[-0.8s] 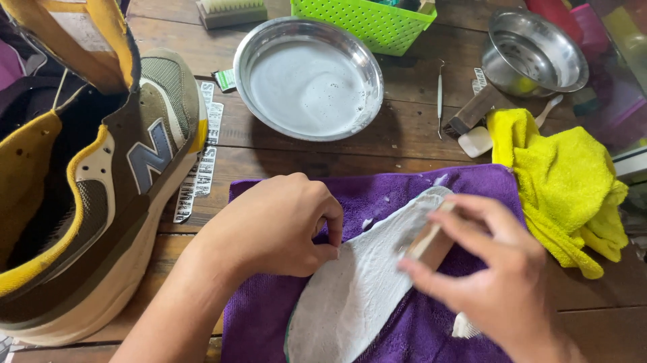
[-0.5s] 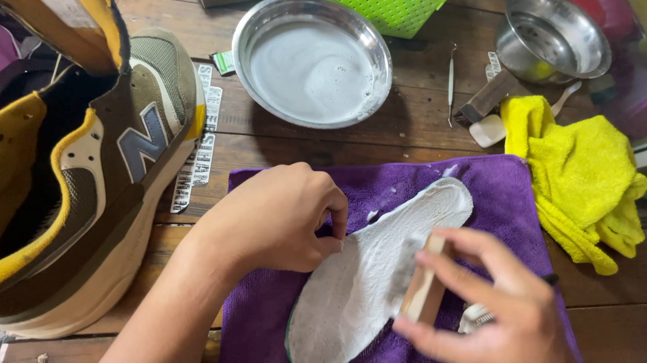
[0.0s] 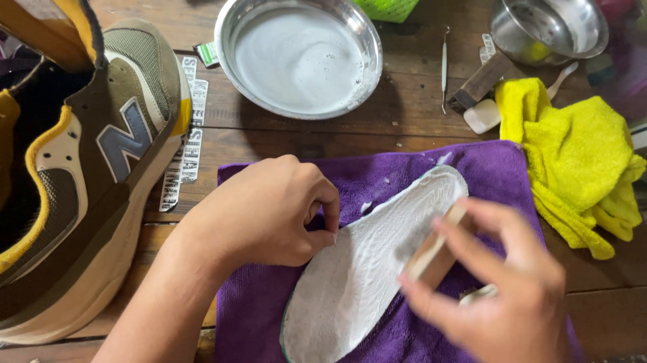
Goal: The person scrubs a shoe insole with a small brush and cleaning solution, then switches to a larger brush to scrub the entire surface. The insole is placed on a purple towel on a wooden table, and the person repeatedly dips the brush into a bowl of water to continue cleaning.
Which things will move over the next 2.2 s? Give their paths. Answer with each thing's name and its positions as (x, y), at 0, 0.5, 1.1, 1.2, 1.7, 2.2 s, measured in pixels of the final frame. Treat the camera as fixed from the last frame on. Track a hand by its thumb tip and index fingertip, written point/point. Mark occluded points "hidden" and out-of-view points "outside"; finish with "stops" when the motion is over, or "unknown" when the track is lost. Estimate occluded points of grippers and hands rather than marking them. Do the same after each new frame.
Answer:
wooden scrub brush: (435, 250) (417, 279) (346, 325) (363, 303) (346, 309) (319, 319)
right hand: (406, 268)/(436, 226) (392, 303)/(411, 247) (350, 307)/(365, 266) (332, 332)/(359, 276) (312, 326)/(346, 282) (285, 359)/(318, 291)

